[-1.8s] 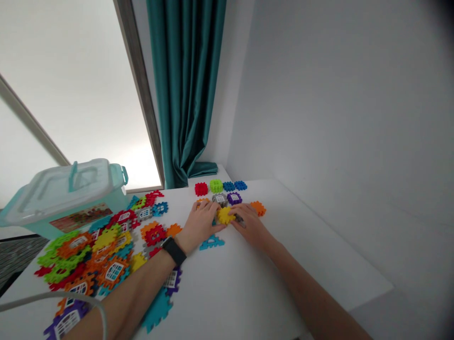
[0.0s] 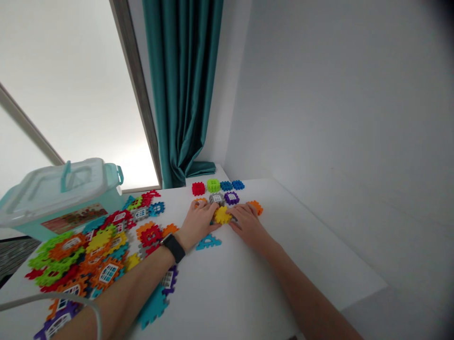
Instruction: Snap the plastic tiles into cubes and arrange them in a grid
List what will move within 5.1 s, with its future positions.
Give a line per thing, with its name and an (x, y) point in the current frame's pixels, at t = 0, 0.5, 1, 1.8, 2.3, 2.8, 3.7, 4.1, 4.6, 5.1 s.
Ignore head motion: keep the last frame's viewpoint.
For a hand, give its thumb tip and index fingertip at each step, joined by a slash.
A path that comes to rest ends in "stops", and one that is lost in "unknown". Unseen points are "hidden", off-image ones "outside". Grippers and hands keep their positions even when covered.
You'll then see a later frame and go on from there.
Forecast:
left hand: (220, 225)/(218, 212) (221, 224)/(219, 212) (221, 224)/(219, 212) (220, 227)/(219, 212) (219, 225)/(214, 214) (218, 225)/(214, 214) (216, 223)/(215, 214) (206, 222)/(204, 216) (169, 229)/(170, 227) (152, 240)/(154, 236)
right hand: (231, 222)/(225, 215) (227, 222)/(223, 215) (231, 220)/(224, 215) (228, 224)/(225, 217) (230, 221)/(227, 217) (231, 221)/(228, 215) (232, 220)/(228, 216) (224, 221)/(219, 217) (194, 232)/(189, 229) (174, 248)/(168, 244)

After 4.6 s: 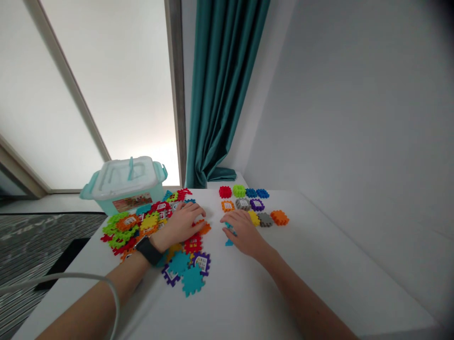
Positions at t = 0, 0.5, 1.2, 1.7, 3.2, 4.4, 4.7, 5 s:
red window tile: (188, 225) (188, 225) (187, 226) (193, 221) (202, 233) (206, 230) (204, 236) (204, 235)
left hand: (204, 223)/(204, 220) (190, 229)/(191, 227) (183, 235)/(185, 228) (187, 229)/(192, 218) (194, 235)/(197, 231) (198, 243)/(193, 235) (198, 249)/(202, 226) (196, 245)/(200, 228)
right hand: (225, 228)/(221, 226) (206, 240)/(202, 235) (208, 245)/(201, 239) (209, 235)/(204, 223) (209, 234)/(205, 235) (214, 226)/(210, 227) (213, 232)/(209, 236) (214, 231)/(209, 233)

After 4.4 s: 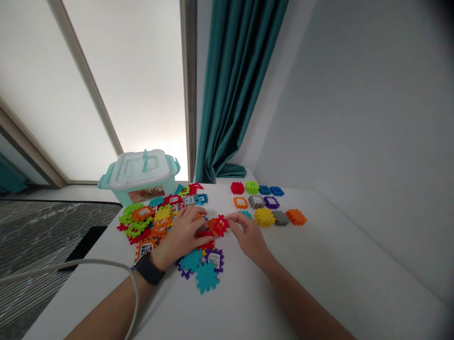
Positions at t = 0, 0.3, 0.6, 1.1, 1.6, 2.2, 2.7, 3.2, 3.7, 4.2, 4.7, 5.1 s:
red window tile: (219, 225) (217, 231) (217, 230) (216, 224) (215, 222) (219, 230) (214, 229) (216, 232) (211, 226) (214, 227) (224, 214) (233, 195)
left hand: (212, 238)/(206, 229) (212, 243)/(216, 221) (209, 240)/(214, 223) (209, 233)/(210, 215) (209, 231)/(209, 215) (208, 224)/(208, 230) (206, 223)/(208, 230) (209, 232)/(211, 237) (208, 238)/(203, 223) (210, 239)/(207, 222) (218, 225)/(216, 210) (230, 204)/(227, 194)
right hand: (228, 221)/(224, 222) (227, 228)/(223, 231) (228, 226)/(223, 228) (221, 234)/(218, 216) (225, 230)/(219, 224) (228, 223)/(230, 231) (227, 230)/(222, 230) (227, 234)/(220, 234) (219, 238)/(214, 224) (219, 238)/(215, 225) (229, 224)/(226, 211) (257, 213)/(251, 205)

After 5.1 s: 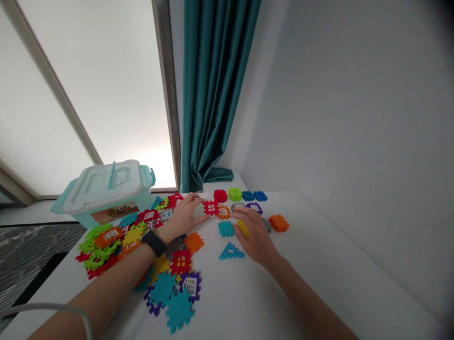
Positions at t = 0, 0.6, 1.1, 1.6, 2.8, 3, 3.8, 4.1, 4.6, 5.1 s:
red window tile: (211, 208) (220, 191) stops
orange square tile: (194, 242) (194, 242) (194, 242) (194, 242) (194, 242) (194, 242) (197, 235) (206, 238) (213, 235) (215, 233)
left hand: (209, 217)/(207, 205) (218, 196)/(216, 190) (220, 197)/(218, 191) (219, 198)/(216, 192) (197, 226)/(198, 225) (196, 244)/(196, 234) (195, 246)/(200, 229) (204, 250)/(207, 233) (209, 247)/(214, 230) (208, 246)/(209, 224)
right hand: (237, 225)/(230, 217) (243, 229)/(235, 224) (243, 228)/(236, 223) (243, 228)/(235, 222) (235, 235)/(227, 233) (230, 238)/(221, 237) (223, 246)/(214, 243) (220, 249)/(212, 242) (223, 246)/(220, 237) (224, 245)/(219, 233)

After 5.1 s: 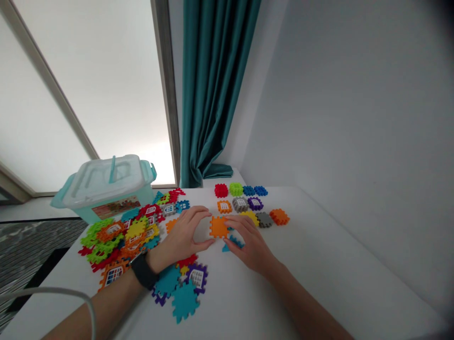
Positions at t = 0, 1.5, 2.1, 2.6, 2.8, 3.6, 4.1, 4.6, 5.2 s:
orange square tile: (219, 227) (224, 234) (222, 232) (217, 224) (216, 224) (218, 224) (216, 236) (216, 231) (218, 233)
left hand: (211, 239)/(213, 218) (215, 246)/(218, 223) (213, 240)/(216, 225) (210, 234)/(210, 218) (209, 233)/(210, 218) (216, 236)/(209, 225) stops
right hand: (228, 237)/(223, 226) (232, 227)/(230, 230) (232, 226)/(230, 230) (227, 232)/(227, 223) (228, 232)/(228, 226) (230, 229)/(229, 224) (228, 237)/(224, 231) (226, 241)/(220, 230) (226, 242)/(222, 234)

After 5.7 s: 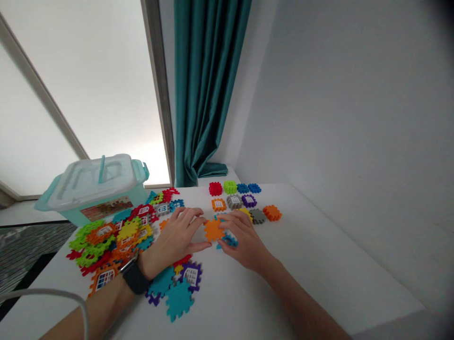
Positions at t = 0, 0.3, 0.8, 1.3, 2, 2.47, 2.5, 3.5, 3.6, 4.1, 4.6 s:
orange square tile: (214, 230) (219, 228) (242, 231) (258, 233) (272, 210) stops
left hand: (210, 242)/(207, 223) (213, 241)/(211, 221) (238, 244)/(237, 225) (254, 245)/(251, 228) (245, 238)/(250, 232) (246, 239)/(251, 233) (246, 238)/(250, 233) (245, 241)/(251, 235) (245, 240)/(250, 235) (218, 233)/(220, 230) (177, 244)/(180, 240)
right hand: (222, 239)/(218, 231) (227, 239)/(225, 229) (251, 243)/(249, 233) (262, 243)/(261, 232) (276, 215)/(272, 211) (275, 216)/(271, 211) (275, 216)/(271, 211) (277, 221)/(270, 215) (274, 226)/(264, 220) (242, 237)/(232, 236) (199, 252)/(193, 255)

